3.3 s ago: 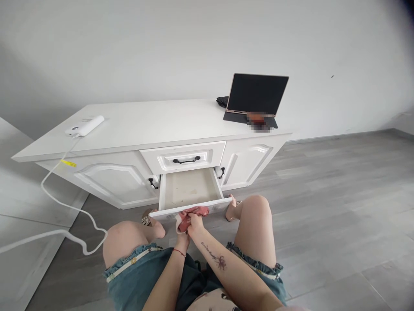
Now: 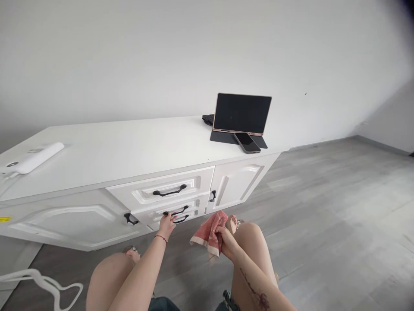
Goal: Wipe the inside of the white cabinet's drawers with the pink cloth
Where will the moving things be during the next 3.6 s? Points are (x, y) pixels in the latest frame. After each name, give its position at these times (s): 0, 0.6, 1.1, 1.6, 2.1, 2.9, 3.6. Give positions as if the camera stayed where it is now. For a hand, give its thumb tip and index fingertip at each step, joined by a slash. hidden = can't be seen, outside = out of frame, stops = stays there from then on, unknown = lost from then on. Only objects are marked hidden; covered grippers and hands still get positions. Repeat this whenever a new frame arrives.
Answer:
pink cloth: hidden hidden outside outside (193, 299) outside (188, 307)
left hand: (173, 212)/(170, 214) (182, 224)/(184, 227) outside/(176, 276) outside outside/(154, 281) outside (172, 292)/(170, 293)

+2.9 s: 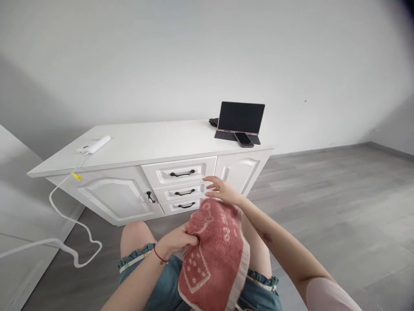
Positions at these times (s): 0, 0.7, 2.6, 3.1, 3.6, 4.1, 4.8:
pink cloth: (215, 252) (196, 221) hidden hidden (241, 209) (222, 168) (163, 202)
white drawer with black handle: (182, 172) (182, 172) (182, 172) (182, 180) (183, 188) (185, 201) (183, 203)
left hand: (197, 243)/(202, 235) (188, 208)/(187, 209) (180, 174)/(178, 174) (181, 184)/(179, 190) (181, 199)/(180, 202) (182, 215)/(181, 216) (180, 215)/(181, 215)
right hand: (207, 192)/(204, 180) (208, 212)/(204, 206) unknown

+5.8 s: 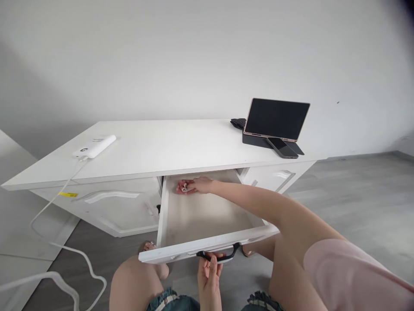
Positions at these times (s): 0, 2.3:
pink cloth: (185, 187) (229, 219)
right hand: (196, 190)/(187, 189) (243, 223)/(226, 220)

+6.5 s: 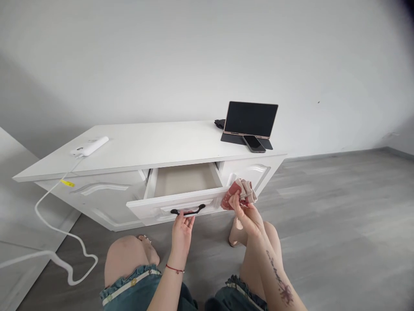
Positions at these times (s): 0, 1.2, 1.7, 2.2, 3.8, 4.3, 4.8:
pink cloth: (237, 194) (200, 214) (214, 205) (233, 194) hidden (210, 233) (206, 233)
white drawer with black handle: (185, 198) (185, 197) (185, 196) (184, 195) (184, 192) (185, 186) (185, 179)
left hand: (181, 211)/(183, 212) (183, 210)/(184, 212) (183, 210)/(183, 212) (182, 210)/(183, 211) (183, 201)/(183, 204) (184, 191)/(182, 193) (183, 180)/(181, 182)
right hand: (243, 199)/(236, 192) (201, 217)/(204, 213) unknown

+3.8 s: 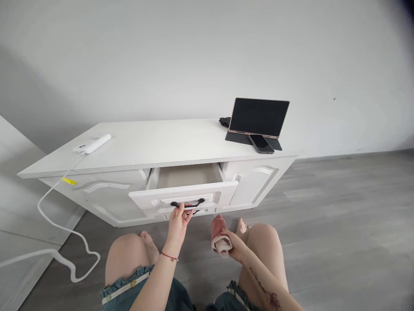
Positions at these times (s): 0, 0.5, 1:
white drawer with black handle: (186, 194) (186, 187) (187, 179)
left hand: (184, 203)/(184, 206) (185, 192)/(184, 194) (184, 181)/(183, 183)

